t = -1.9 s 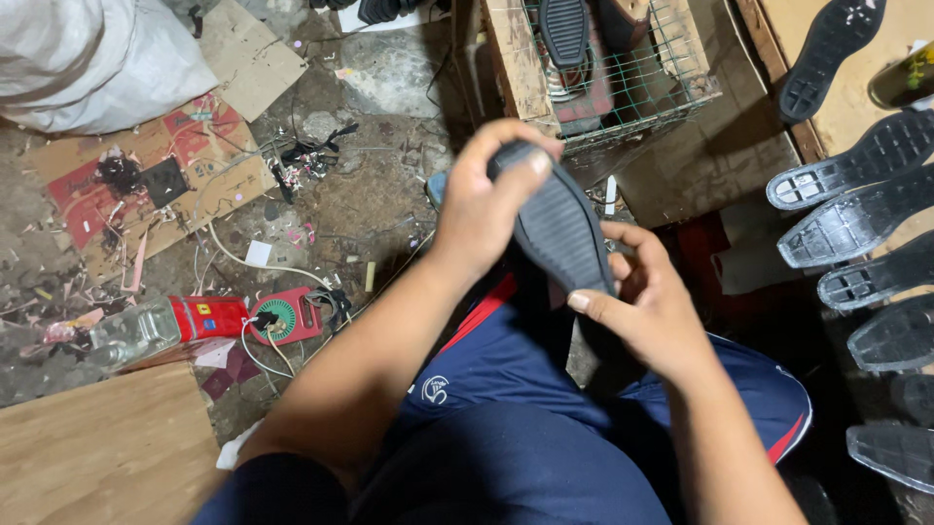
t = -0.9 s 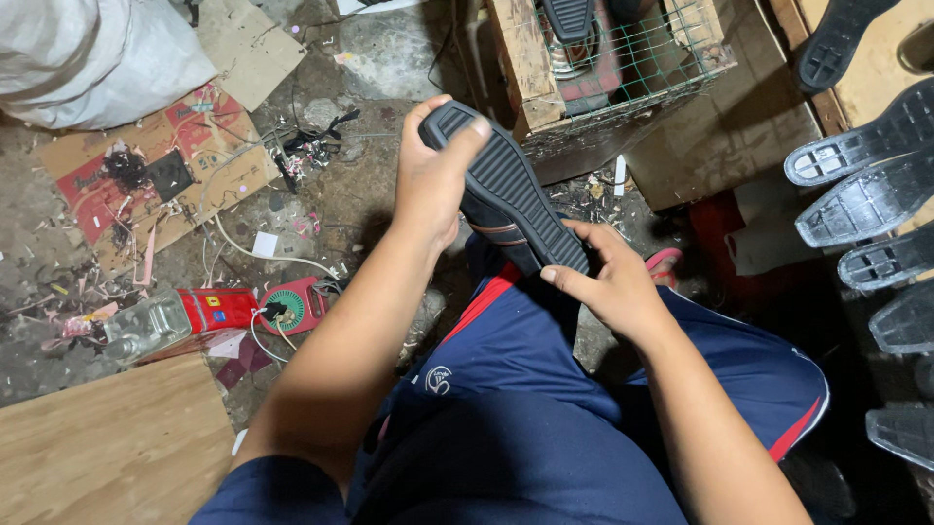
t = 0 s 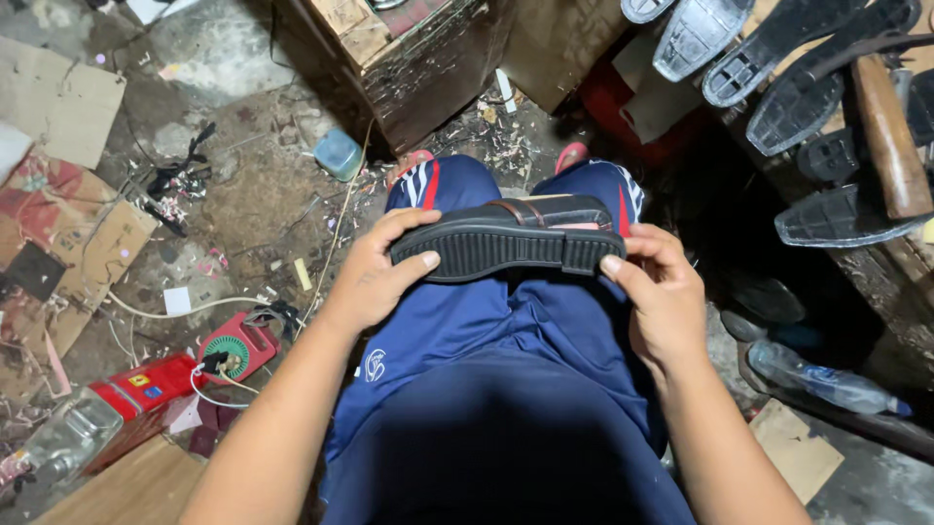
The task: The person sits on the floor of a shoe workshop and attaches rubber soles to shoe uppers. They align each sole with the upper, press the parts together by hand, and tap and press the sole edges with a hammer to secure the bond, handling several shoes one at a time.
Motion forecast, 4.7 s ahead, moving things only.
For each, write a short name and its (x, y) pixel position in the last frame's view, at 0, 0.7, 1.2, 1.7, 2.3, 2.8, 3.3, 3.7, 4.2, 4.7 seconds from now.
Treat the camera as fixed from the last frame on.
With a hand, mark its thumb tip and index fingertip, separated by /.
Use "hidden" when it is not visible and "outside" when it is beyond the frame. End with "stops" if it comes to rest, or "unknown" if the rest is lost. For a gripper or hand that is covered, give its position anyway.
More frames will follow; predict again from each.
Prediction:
black loafer with brown strap and ribbed sole: (506, 241) (520, 225) (533, 233) (520, 251) (521, 260) (523, 263) (520, 263) (527, 243) (484, 224) (479, 226)
left hand: (431, 261)/(431, 218) (504, 251)/(485, 209) (608, 152)/(599, 206) (501, 134)/(542, 138) (525, 154)/(549, 171) (528, 156)/(552, 172) (526, 163)/(551, 171) (569, 293)/(528, 161) (478, 243)/(457, 187) (453, 247)/(444, 208)
right hand: (611, 266)/(623, 246) (605, 239)/(610, 222) (626, 236)/(635, 208) (565, 266)/(573, 216) (567, 267)/(583, 232) (570, 254)/(585, 224) (559, 258)/(580, 229) (563, 280)/(581, 244) (492, 256)/(494, 207) (464, 249)/(470, 225)

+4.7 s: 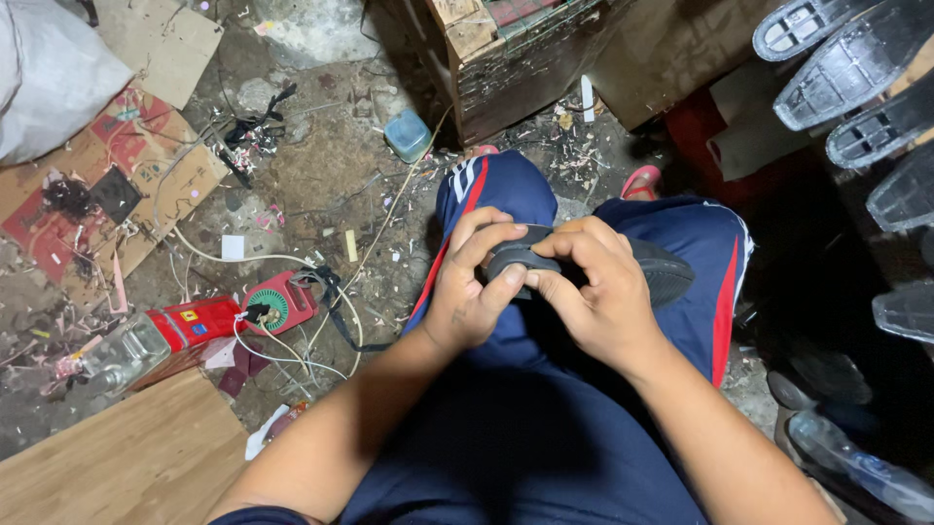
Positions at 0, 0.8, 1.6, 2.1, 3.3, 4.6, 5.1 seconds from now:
black loafer with brown strap and ribbed sole: (552, 257) (562, 255) (566, 255) (549, 251) (587, 260) (615, 276) (570, 258)
left hand: (519, 272)/(518, 230) (504, 253)/(506, 219) (505, 251)/(509, 218) (511, 259)/(508, 222) (548, 266)/(562, 220) (591, 298)/(618, 242) (483, 209)/(507, 192)
right hand: (531, 278)/(544, 255) (574, 284)/(595, 237) (580, 271)/(600, 265) (557, 282)/(564, 248) (629, 282)/(647, 250) (636, 299)/(680, 255) (618, 318)/(639, 259)

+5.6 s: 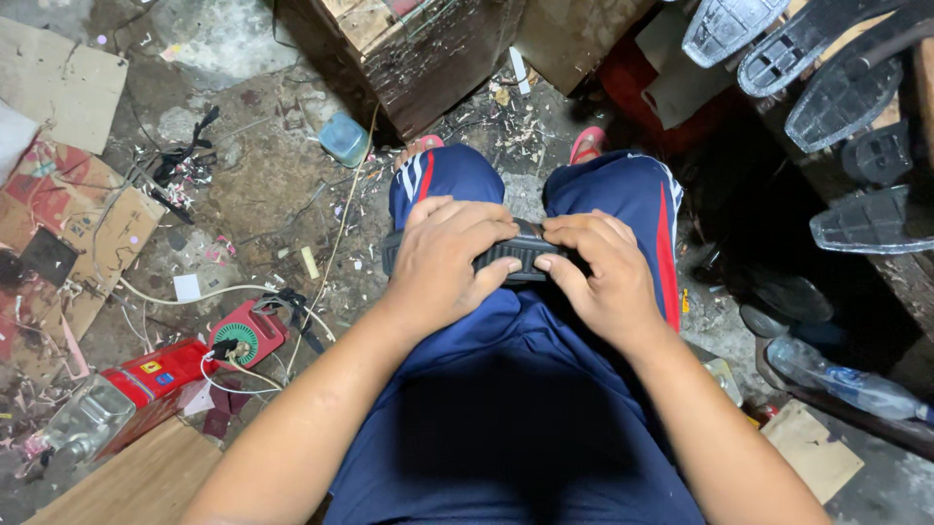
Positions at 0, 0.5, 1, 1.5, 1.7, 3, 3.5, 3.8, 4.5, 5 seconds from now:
black loafer with brown strap and ribbed sole: (518, 251) (523, 261) (541, 266) (544, 269) (549, 266) (529, 271) (488, 270) (487, 273) (479, 277) (511, 281)
left hand: (515, 267)/(514, 233) (522, 264)/(520, 250) (534, 277)/(543, 247) (553, 284)/(543, 259) (557, 284)/(545, 261) (479, 298)/(468, 240) (472, 287)/(462, 255) (474, 282)/(458, 253) (450, 293)/(439, 249) (500, 300)/(486, 262)
right hand: (540, 263)/(550, 240) (542, 259)/(555, 253) (560, 294)/(581, 245) (572, 292)/(589, 262) (567, 290)/(588, 258) (594, 296)/(596, 259) (511, 285)/(517, 253) (511, 286)/(516, 247) (518, 290)/(517, 251) (530, 302)/(546, 266)

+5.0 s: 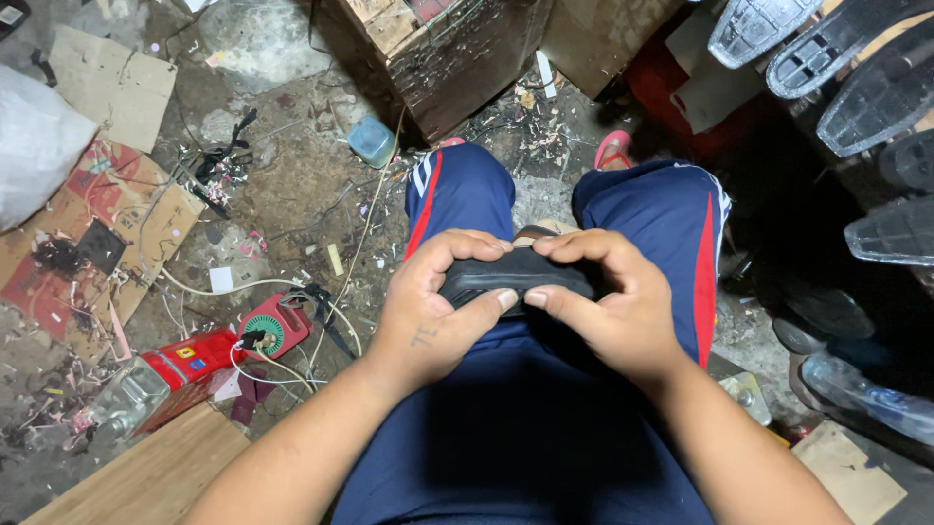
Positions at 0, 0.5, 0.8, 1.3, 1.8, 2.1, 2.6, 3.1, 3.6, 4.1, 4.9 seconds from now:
black loafer with brown strap and ribbed sole: (520, 277) (529, 266) (532, 277) (571, 278) (516, 287) (520, 297) (564, 285) (565, 291) (563, 304) (561, 295) (541, 277)
left hand: (508, 296)/(495, 257) (528, 299)/(517, 226) (545, 309)/(524, 249) (572, 318)/(567, 256) (531, 333)/(533, 241) (532, 339)/(532, 263) (569, 332)/(576, 243) (574, 332)/(587, 261) (569, 347)/(582, 276) (571, 336)/(579, 263) (530, 317)/(534, 234)
right hand: (539, 298)/(556, 263) (555, 297)/(567, 257) (554, 293)/(573, 271) (595, 311)/(637, 262) (543, 323)/(565, 277) (552, 318)/(576, 300) (633, 294)/(642, 245) (618, 307)/(626, 283) (613, 325)/(646, 278) (613, 315)/(634, 281) (615, 284)/(616, 257)

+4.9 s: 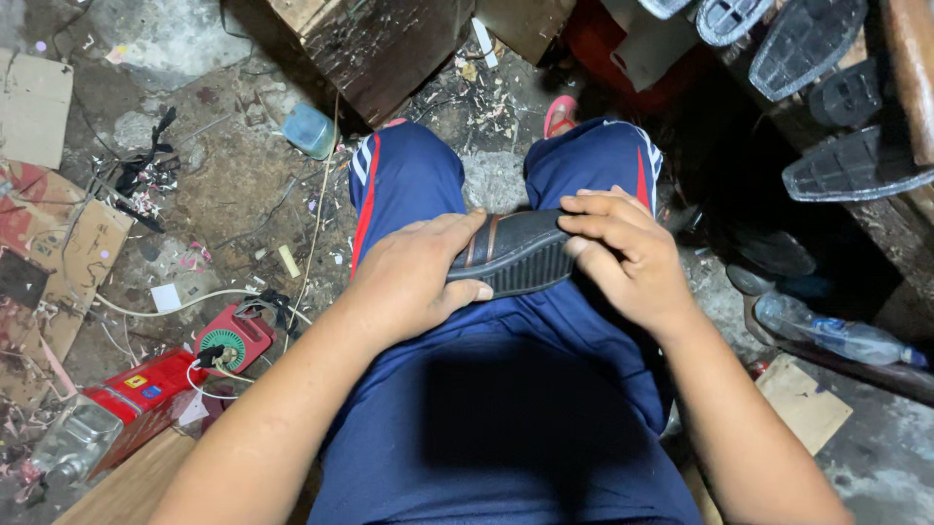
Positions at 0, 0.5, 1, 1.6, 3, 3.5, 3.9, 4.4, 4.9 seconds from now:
black loafer with brown strap and ribbed sole: (493, 254) (486, 252) (483, 228) (503, 200) (509, 190) (508, 189) (513, 195) (496, 194) (466, 263)
cobbler's hammer with wooden handle: (914, 55) (914, 55) (914, 55) (924, 29) (732, 257) (737, 221) (727, 207) (636, 276) (558, 254)
left hand: (487, 297)/(480, 210) (488, 286)/(481, 212) (436, 236)/(409, 191) (441, 196)/(420, 165) (445, 182)/(422, 159) (442, 180)/(419, 159) (453, 227)/(434, 159) (435, 230)/(429, 162) (421, 192)/(431, 182)
right hand: (569, 252)/(567, 224) (537, 256)/(540, 229) (517, 210)/(526, 182) (891, 84)/outside (608, 276)/(630, 247) (686, 280)/(692, 279) (682, 275)/(681, 276) (588, 319)/(593, 290) (563, 244)/(561, 267)

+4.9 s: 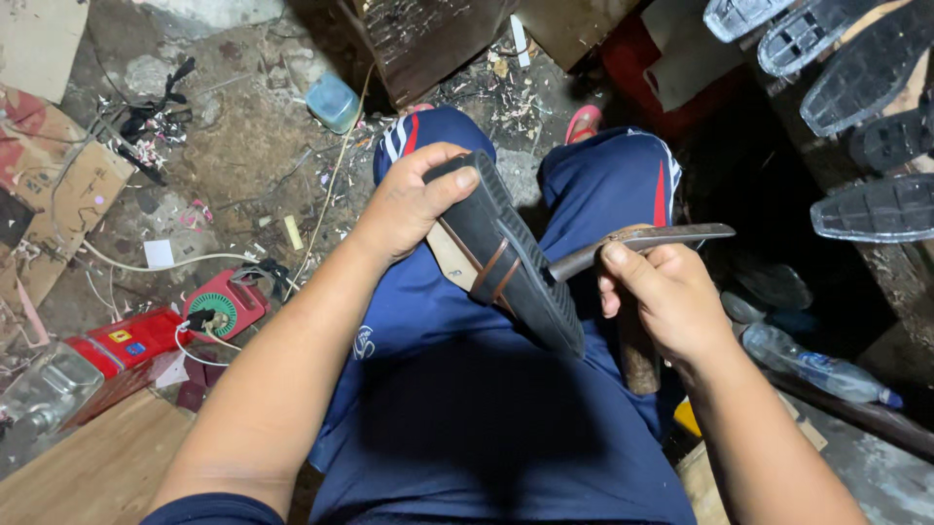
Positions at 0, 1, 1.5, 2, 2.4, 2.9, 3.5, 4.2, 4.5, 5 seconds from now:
black loafer with brown strap and ribbed sole: (504, 255) (493, 237) (500, 230) (504, 229) (502, 222) (529, 248) (523, 219) (429, 236) (431, 165) (437, 131)
cobbler's hammer with wooden handle: (630, 255) (591, 197) (558, 142) (594, 135) (586, 105) (691, 258) (714, 259) (569, 312) (561, 250) (555, 195)
left hand: (471, 178)/(479, 169) (483, 159)/(479, 160) (497, 142)/(484, 160) (480, 130)/(470, 165) (487, 133)/(481, 149) (553, 305)/(533, 200) (509, 307)/(520, 220) (406, 242)/(432, 230) (441, 207)/(427, 167) (448, 185)/(408, 149)
right hand: (608, 248)/(601, 271) (562, 204)/(568, 217) (536, 194)/(564, 182) (552, 175)/(570, 198) (556, 153)/(565, 168) (611, 272)/(651, 247) (629, 275)/(649, 269) (521, 323)/(552, 310) (522, 269)/(547, 270) (512, 225)/(537, 231)

